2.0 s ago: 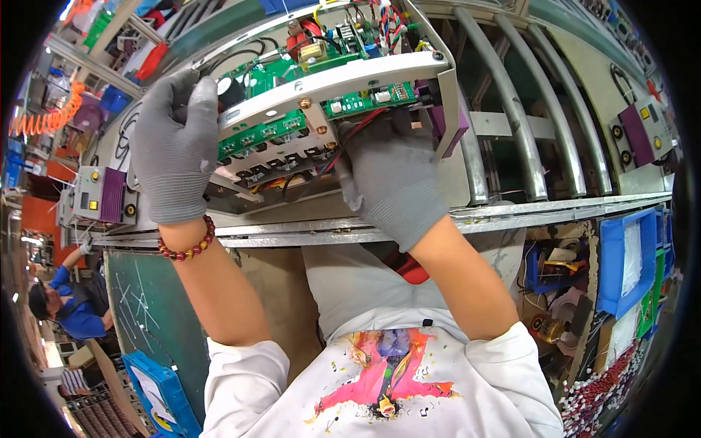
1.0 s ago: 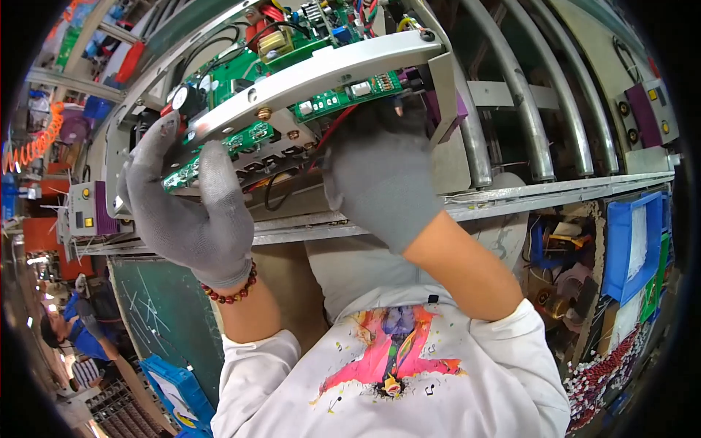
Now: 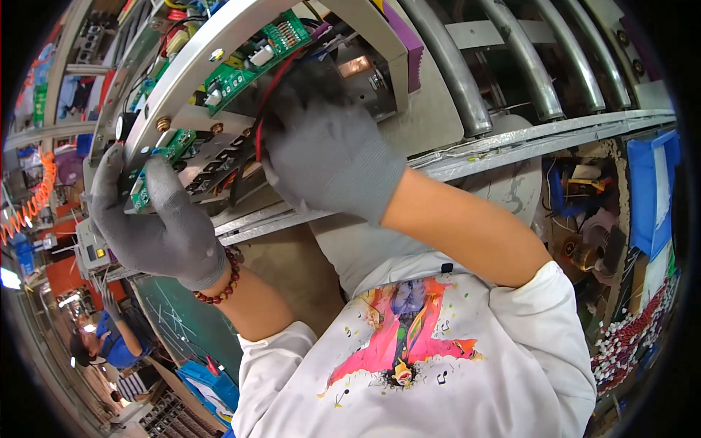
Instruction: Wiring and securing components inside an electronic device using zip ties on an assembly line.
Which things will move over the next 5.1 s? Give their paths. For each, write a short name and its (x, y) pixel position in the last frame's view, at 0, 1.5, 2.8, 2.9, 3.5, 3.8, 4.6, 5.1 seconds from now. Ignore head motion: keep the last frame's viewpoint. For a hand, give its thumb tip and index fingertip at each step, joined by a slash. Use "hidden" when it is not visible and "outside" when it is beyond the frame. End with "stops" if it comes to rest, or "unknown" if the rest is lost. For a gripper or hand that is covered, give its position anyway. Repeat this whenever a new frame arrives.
left hand: (151, 159)/(113, 149) (170, 156)/(128, 145) (155, 147)/(111, 135) (157, 146)/(112, 135) (157, 149)/(113, 135) (157, 146)/(114, 133) (174, 141)/(123, 127) (316, 204)/(224, 174)
right hand: (278, 143)/(278, 114) (310, 131)/(302, 103) (283, 136)/(289, 105) (286, 132)/(291, 99) (282, 126)/(288, 89) (290, 131)/(302, 81) (307, 133)/(306, 113) (374, 145)/(333, 106)

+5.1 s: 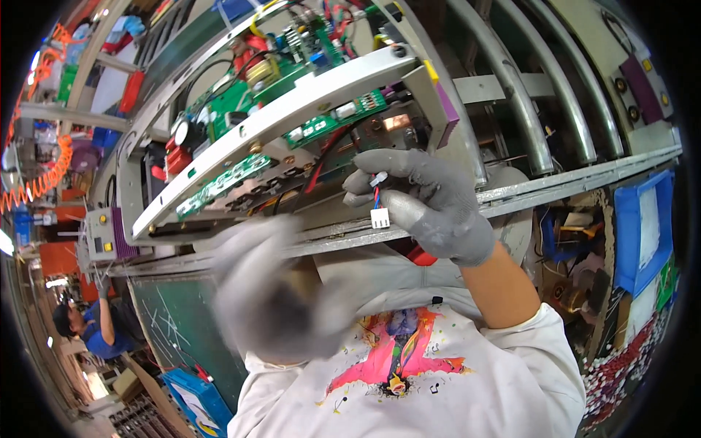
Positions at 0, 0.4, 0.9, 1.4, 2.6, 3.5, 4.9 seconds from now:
red and blue wire with white connector: (378, 201) (373, 198) (374, 143) (384, 96) hidden hidden hidden
left hand: (343, 240)/(285, 211) (344, 192)/(334, 179) (369, 173)/(352, 134) (274, 178)/(255, 130) (287, 143)/(295, 95) (299, 142)/(306, 87) (283, 120)/(306, 96)
right hand: (387, 197)/(358, 162) (381, 189)/(375, 171) (379, 162)/(376, 147) (398, 125)/(364, 104) (391, 93)/(387, 74) (391, 99)/(365, 89) (376, 133)/(378, 83)

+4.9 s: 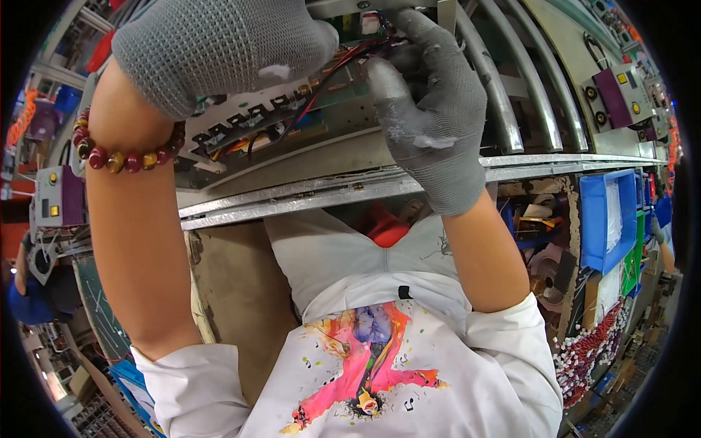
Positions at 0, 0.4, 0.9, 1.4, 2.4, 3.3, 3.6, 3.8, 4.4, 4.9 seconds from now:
left hand: (303, 23)/(327, 11) (264, 56)/outside (270, 89)/(235, 10) (260, 84)/(236, 13) (269, 76)/(243, 12) (279, 75)/(256, 13) (271, 77)/(245, 17) (275, 77)/(249, 16) (278, 75)/(269, 8) (307, 96)/outside
right hand: (382, 66)/(394, 21) (402, 160)/(405, 124) (316, 116)/(316, 101) (294, 100)/(284, 82) (296, 90)/(287, 77) (295, 110)/(288, 97) (293, 121)/(285, 106) (291, 127)/(284, 111) (327, 144)/(327, 135) (390, 200)/(398, 184)

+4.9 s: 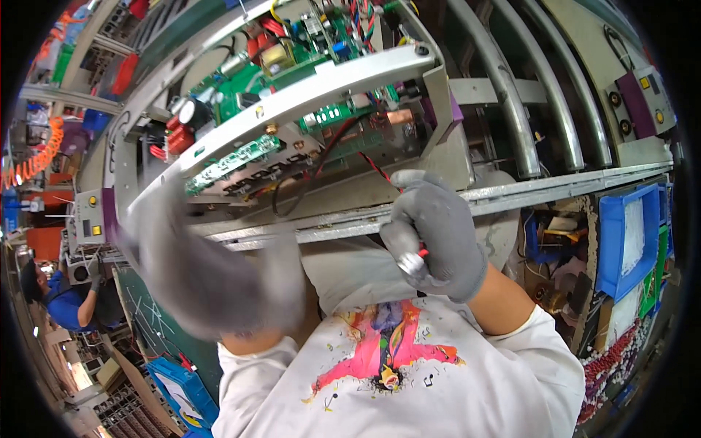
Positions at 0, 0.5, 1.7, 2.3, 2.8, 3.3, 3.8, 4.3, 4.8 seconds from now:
twisted red and black wire with white connector: (386, 177) (368, 177) (326, 182) (320, 191) (326, 192) (322, 191) (300, 159) (317, 166) (321, 169)
left hand: (294, 194)/(225, 126) (336, 225)/(355, 214) (255, 122)/(268, 83) (254, 134)/(259, 93) (256, 146)/(256, 108) (265, 144)/(262, 102) (320, 207)/(299, 174) (363, 175)/(347, 166) (342, 155)/(362, 174)
right hand: (391, 245)/(395, 234) (361, 230)/(350, 212) (348, 121)/(334, 107) (342, 110)/(357, 99) (347, 108)/(368, 103) (331, 116)/(351, 106) (327, 226)/(315, 182) (634, 235)/(638, 234) (638, 231)/(639, 230)

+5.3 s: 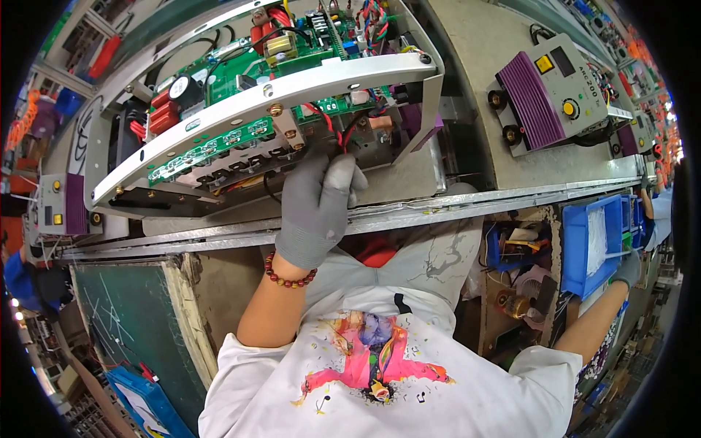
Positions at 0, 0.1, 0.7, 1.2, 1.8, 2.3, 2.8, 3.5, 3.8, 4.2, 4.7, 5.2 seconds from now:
twisted red and black wire with white connector: (333, 129) (333, 131) (330, 163) stops
white zip tie: hidden hidden hidden (384, 224) (383, 256) (343, 152) (314, 145) (273, 137) (212, 146) (232, 153) (262, 163) (265, 169)
left hand: (347, 155)/(353, 175) (348, 160)/(351, 173) (347, 221)/(314, 190) (386, 236)/(381, 225) (356, 286)/(343, 269) (284, 155)/(189, 68) (190, 181)/(211, 78) (186, 132)/(226, 70) (181, 166)/(236, 68) (143, 139)/(168, 43) (231, 173)/(226, 148) (231, 182)/(229, 168)
right hand: (625, 248)/(624, 249) (631, 248)/(629, 245) (653, 248)/(655, 246) (394, 257)/(402, 221) (425, 253)/(397, 244) (375, 169)/(387, 164) (239, 165)/(238, 146) (283, 152)/(274, 131) (240, 190)/(210, 156) (238, 170)/(217, 146) (274, 161)/(253, 128) (266, 164)/(245, 139)

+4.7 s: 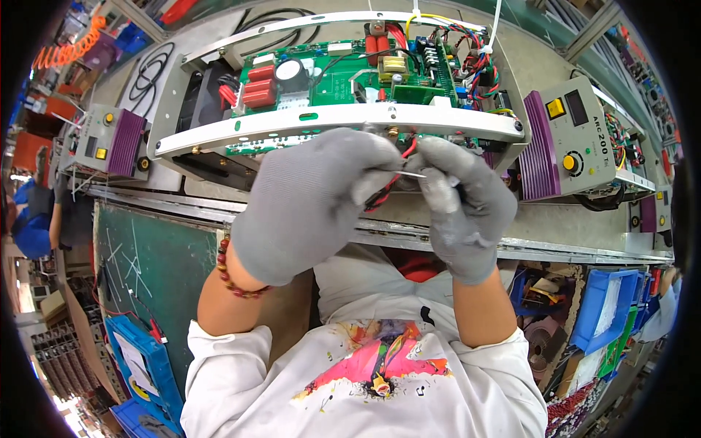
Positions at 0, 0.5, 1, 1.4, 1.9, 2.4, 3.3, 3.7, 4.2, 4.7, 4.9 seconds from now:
twisted red and black wire with white connector: (392, 178) (392, 178) (392, 178) (392, 178) (397, 148) (373, 153) (378, 160) (380, 162) (383, 162) (391, 166) (397, 168)
white zip tie: (407, 174) (411, 181) (393, 175) (382, 165) (368, 137) (365, 131) (379, 183) (383, 201) stops
left hand: (381, 175)/(390, 151) (374, 181)/(385, 170) (360, 179)/(371, 167) (376, 180)/(380, 163) (369, 156)/(373, 173) (353, 135)/(359, 154) (314, 181)/(300, 145) (420, 188)/(398, 176) (415, 186)/(405, 192) (402, 194)/(404, 183) (405, 198)/(397, 182)
right hand: (414, 175)/(417, 142) (411, 176)/(415, 151) (404, 184)/(405, 160) (406, 190)/(410, 179) (387, 197)/(390, 196) (362, 226)/(361, 217) (541, 273)/(533, 258) (606, 292)/(607, 295) (641, 293)/(638, 292) (529, 251)/(538, 223) (432, 190)/(431, 178)

